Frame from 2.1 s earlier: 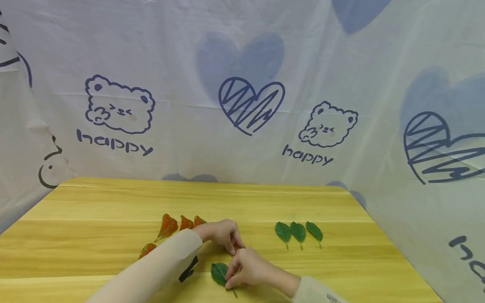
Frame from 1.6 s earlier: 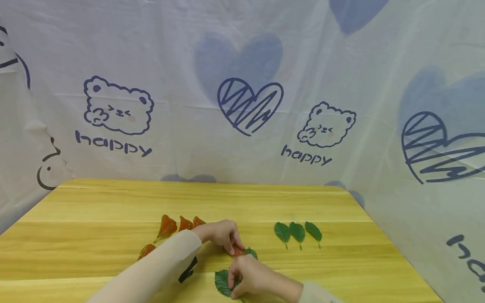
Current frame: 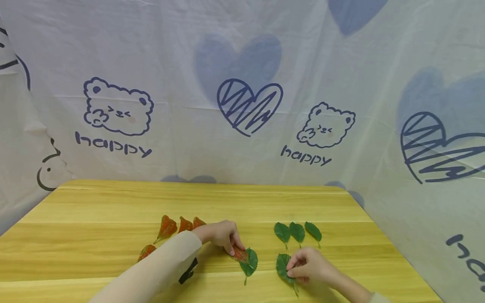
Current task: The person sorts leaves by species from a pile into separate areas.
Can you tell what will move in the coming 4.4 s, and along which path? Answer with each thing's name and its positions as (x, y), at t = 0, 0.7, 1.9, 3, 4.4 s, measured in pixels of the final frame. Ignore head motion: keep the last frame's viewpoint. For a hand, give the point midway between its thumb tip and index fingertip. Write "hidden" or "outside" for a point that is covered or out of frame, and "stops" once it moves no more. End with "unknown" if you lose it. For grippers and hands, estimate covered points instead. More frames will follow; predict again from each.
green leaf: (286, 268) (293, 267) (296, 264) stops
right hand: (283, 268) (290, 267) (278, 255) (250, 254) (248, 255)

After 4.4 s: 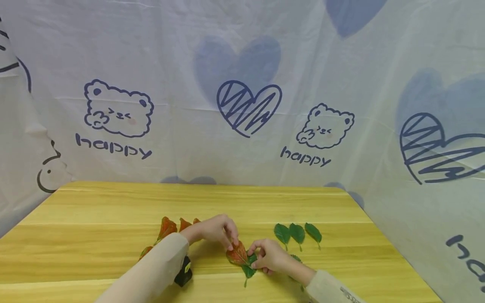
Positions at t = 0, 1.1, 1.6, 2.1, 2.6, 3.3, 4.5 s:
red-orange leaf: (237, 253) (241, 258) (241, 257) (246, 256) (241, 245) (227, 239) (183, 240)
left hand: (234, 242) (234, 249) (236, 248) (240, 247) (235, 240) (226, 233) (187, 234)

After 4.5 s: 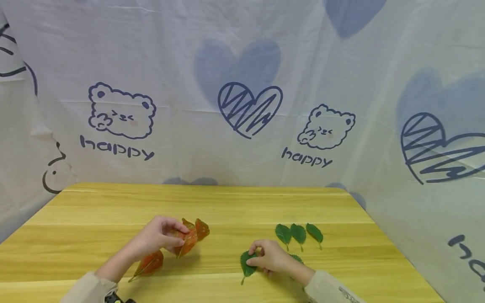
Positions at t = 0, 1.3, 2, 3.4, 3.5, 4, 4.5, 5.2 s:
red-orange leaf: (185, 240) (171, 261) stops
green leaf: (249, 263) (253, 264) (261, 262) (306, 255) (310, 257) (314, 265) stops
left hand: (189, 234) (176, 252) (173, 255) (174, 254) (174, 254) (174, 254) (174, 253) (176, 249)
right hand: (246, 255) (248, 258) (254, 253) (297, 244) (301, 244) (305, 254) (305, 256) (300, 245)

